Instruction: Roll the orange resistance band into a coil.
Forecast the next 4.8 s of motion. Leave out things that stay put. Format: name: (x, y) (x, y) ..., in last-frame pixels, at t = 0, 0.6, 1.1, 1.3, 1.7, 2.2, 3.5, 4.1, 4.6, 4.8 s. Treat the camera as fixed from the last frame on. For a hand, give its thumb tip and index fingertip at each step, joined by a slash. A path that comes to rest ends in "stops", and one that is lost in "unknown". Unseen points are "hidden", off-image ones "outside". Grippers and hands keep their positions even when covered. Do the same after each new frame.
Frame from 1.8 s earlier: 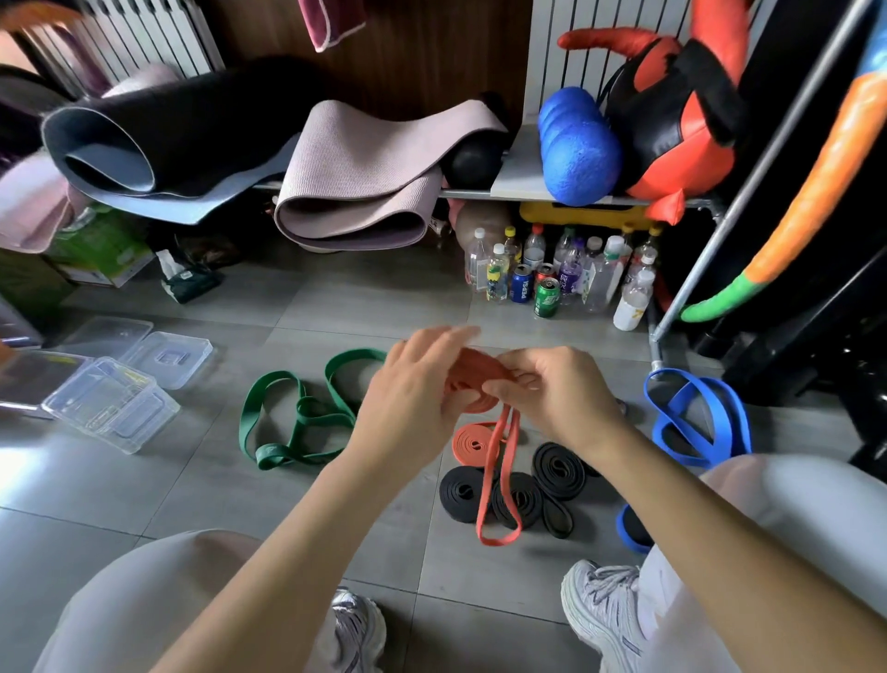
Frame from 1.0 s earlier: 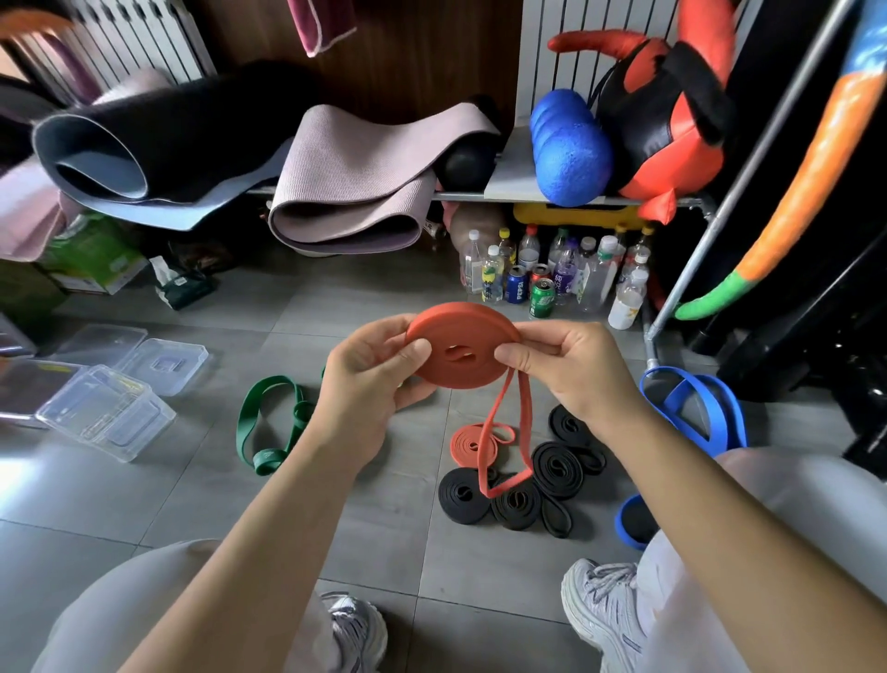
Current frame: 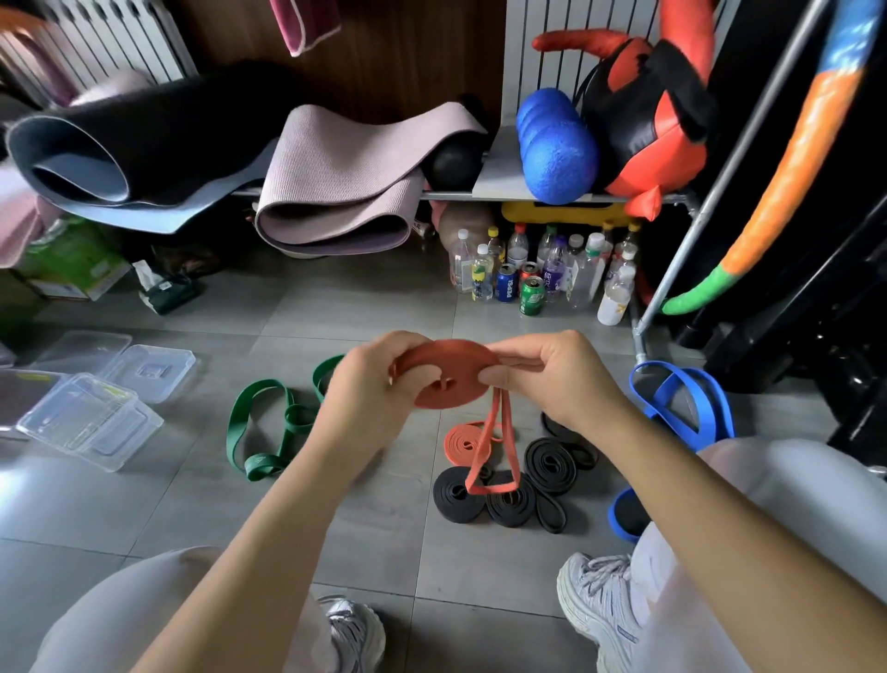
orange resistance band: (449, 375) (453, 372) (453, 384) (443, 363) (454, 375) (462, 376) (466, 397) (452, 359) (455, 372) (455, 377)
left hand: (434, 367)/(440, 353) (438, 375)/(422, 309) (434, 364)/(454, 343) (419, 345)/(428, 319) (431, 364)/(426, 316) (450, 370)/(453, 324) (451, 384)/(453, 364) (443, 356)/(433, 334) (428, 339)/(438, 327) (434, 339)/(442, 342)
right hand: (479, 380)/(471, 347) (482, 377)/(476, 353) (479, 381)/(467, 352) (485, 372)/(481, 345) (482, 383)/(477, 359) (487, 373)/(483, 337) (482, 387)/(475, 360) (510, 357)/(507, 330) (495, 373)/(491, 351) (494, 377)/(490, 354)

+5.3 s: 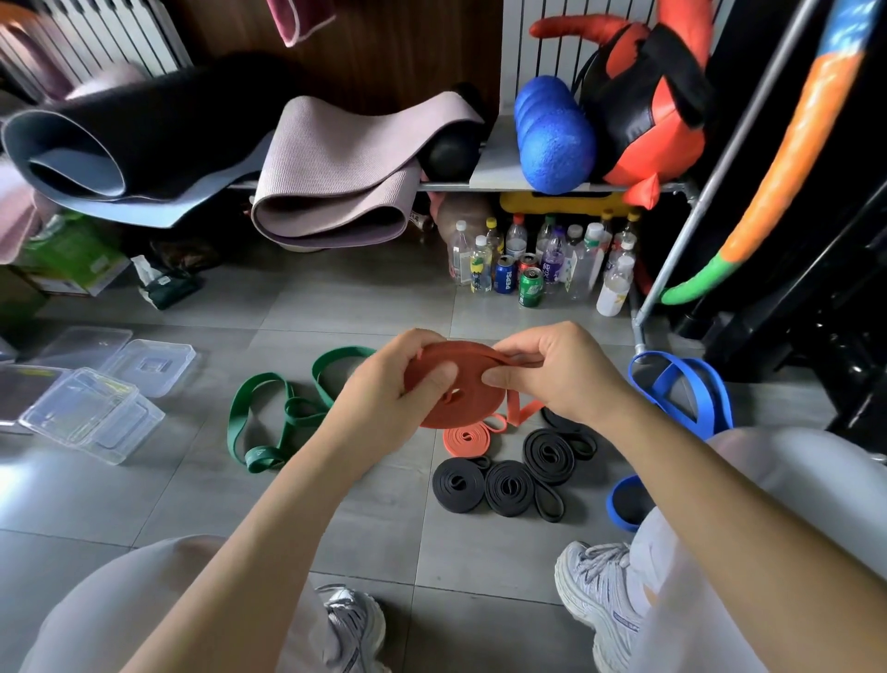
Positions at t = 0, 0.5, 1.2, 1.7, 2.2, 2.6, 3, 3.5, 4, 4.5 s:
orange resistance band: (459, 384) (412, 349) (397, 350) (424, 373) (448, 397) (454, 400) (443, 386) (443, 371) (437, 357) (441, 355)
left hand: (454, 363)/(456, 354) (391, 338)/(388, 313) (372, 340)/(368, 315) (404, 360)/(403, 332) (441, 363)/(447, 354) (444, 361)/(452, 358) (417, 343)/(430, 340) (427, 355)/(422, 329) (416, 344)/(410, 315) (418, 346)/(409, 321)
right hand: (480, 380)/(474, 359) (494, 405)/(486, 378) (539, 356)/(527, 361) (472, 400)/(483, 350) (471, 385)/(463, 364) (476, 376)/(468, 358) (470, 377)/(462, 350) (481, 358)/(473, 340) (479, 373)/(480, 359) (480, 366)/(483, 359)

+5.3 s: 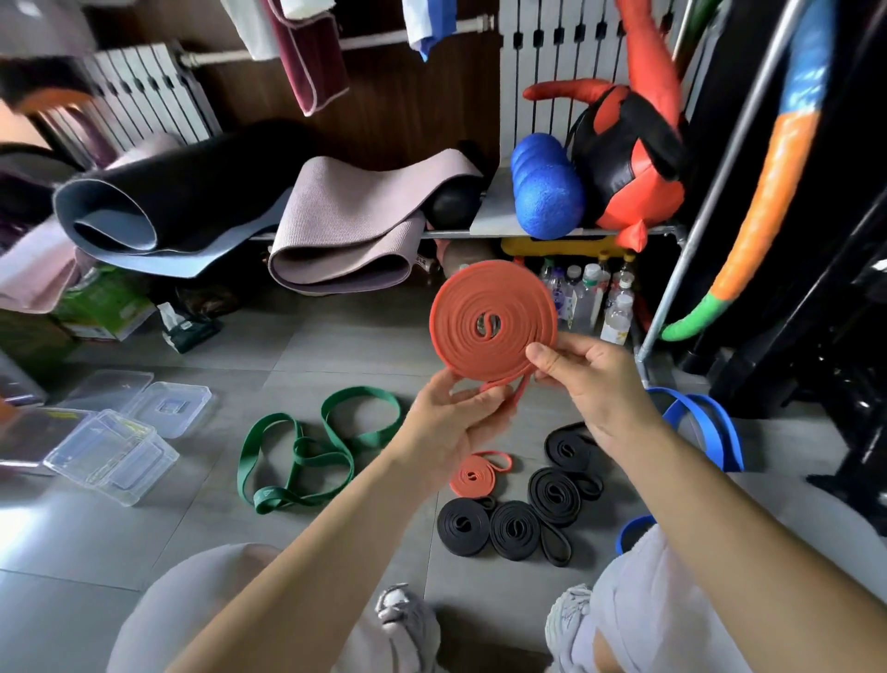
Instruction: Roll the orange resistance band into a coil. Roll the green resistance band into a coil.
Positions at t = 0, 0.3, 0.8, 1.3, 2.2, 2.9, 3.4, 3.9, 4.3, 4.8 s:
orange resistance band: (492, 322) (493, 298) (469, 356) (471, 464) (467, 465) (469, 472) stops
green resistance band: (312, 450) (312, 450) (312, 450) (312, 450) (312, 450) (312, 450) (312, 450) (322, 471) (355, 452) (291, 462)
left hand: (502, 395)/(496, 368) (470, 343)/(474, 326) (448, 391)/(448, 374) (446, 481)/(451, 473) (448, 447)/(457, 446) (449, 461)/(445, 452) (407, 466)/(399, 452) (345, 495)/(342, 500) (343, 451)/(322, 434) (282, 405)/(256, 373)
right hand: (526, 348)/(527, 337) (523, 331)/(520, 318) (502, 362)/(501, 349) (487, 465)/(493, 459) (481, 462)/(482, 464) (483, 474)/(495, 466) (482, 468)/(491, 462) (473, 471)/(475, 461) (419, 426)/(418, 410) (267, 444)/(269, 366)

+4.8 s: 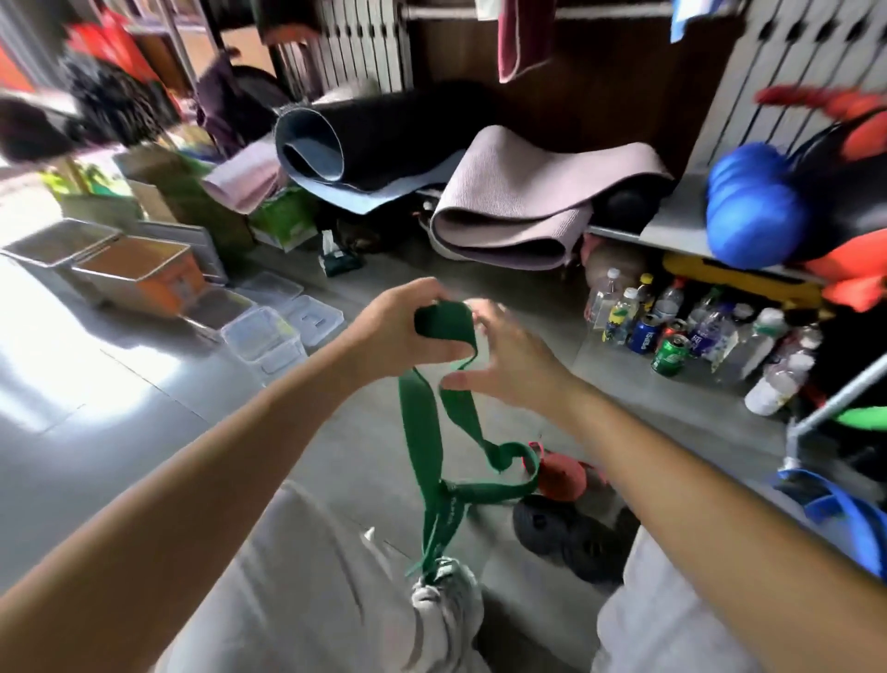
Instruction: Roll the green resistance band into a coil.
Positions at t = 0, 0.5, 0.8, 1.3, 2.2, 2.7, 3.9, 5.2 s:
green resistance band: (427, 402) (416, 352) (496, 422) (530, 445) (545, 454) (523, 438) (502, 332) (547, 409)
left hand: (469, 351)/(459, 316) (490, 298)/(466, 263) (488, 429)/(482, 420) (552, 437)/(550, 391) (549, 513)/(534, 458) (535, 477)/(533, 428) (510, 356)/(518, 312) (558, 463)/(570, 413)
right hand: (439, 380)/(453, 312) (485, 314)/(497, 277) (541, 401)/(547, 359) (530, 488)/(535, 437) (556, 499)/(545, 469) (517, 511)/(518, 448) (465, 497)/(483, 436) (563, 471)/(552, 415)

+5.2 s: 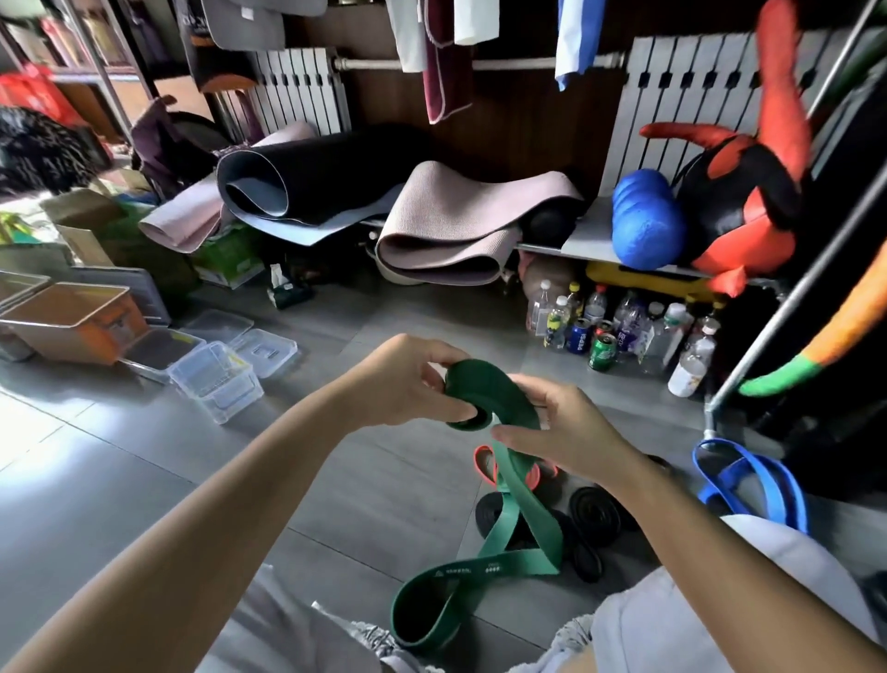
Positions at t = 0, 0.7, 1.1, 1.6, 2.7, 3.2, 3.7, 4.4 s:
green resistance band: (484, 394) (491, 429) (493, 418) (481, 415) (496, 447) (505, 412) (496, 444) (477, 434)
left hand: (479, 417)/(489, 380) (485, 449)/(488, 378) (486, 432)/(498, 394) (463, 434)/(479, 394) (484, 461)/(492, 420) (500, 433)/(497, 382) (491, 466)/(497, 427) (469, 451)/(481, 410)
right hand: (491, 432)/(477, 385) (476, 462)/(481, 425) (488, 468)/(486, 406) (489, 461)/(483, 406) (489, 481)/(496, 432) (510, 448)/(504, 401) (490, 482)/(487, 431) (502, 438)/(482, 416)

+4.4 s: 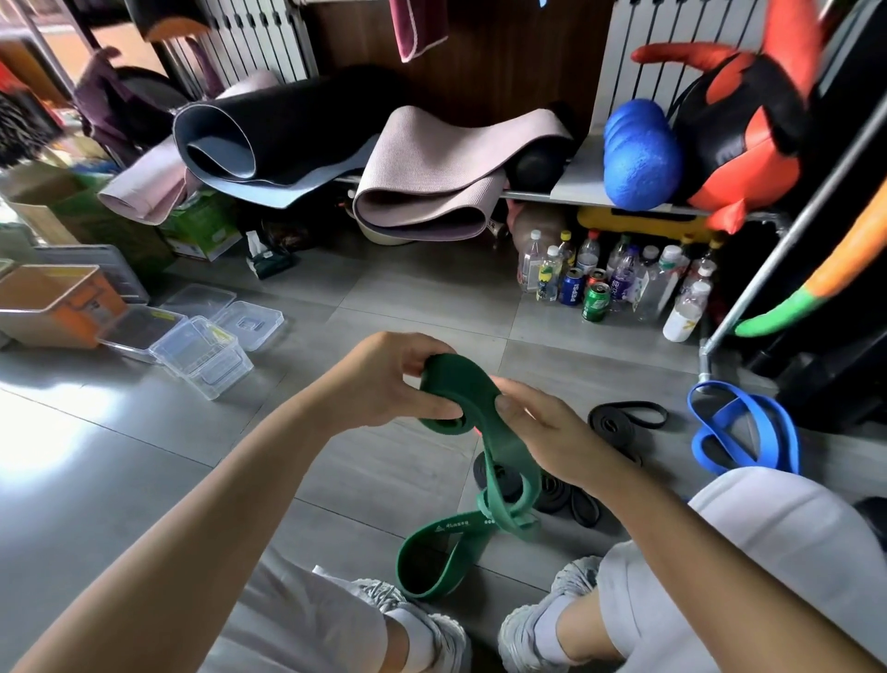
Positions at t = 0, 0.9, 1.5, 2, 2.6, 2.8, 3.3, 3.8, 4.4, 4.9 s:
green resistance band: (462, 394) (486, 410) (485, 399) (497, 396) (503, 408) (503, 391) (488, 422) (444, 254) (407, 231) (409, 206)
left hand: (453, 413)/(464, 369) (476, 431)/(480, 390) (466, 426)/(484, 373) (494, 422)/(495, 368) (499, 440)/(509, 386) (492, 423)/(502, 358) (486, 462)/(490, 396) (452, 289)/(448, 227) (425, 265)/(422, 210) (445, 227)/(441, 173)
right hand: (488, 397)/(466, 376) (485, 442)/(478, 386) (493, 463)/(486, 370) (494, 436)/(496, 385) (496, 453)/(501, 377) (502, 447)/(504, 383) (482, 456)/(483, 408) (502, 399)/(500, 393) (494, 299)/(493, 306) (473, 329)/(486, 329)

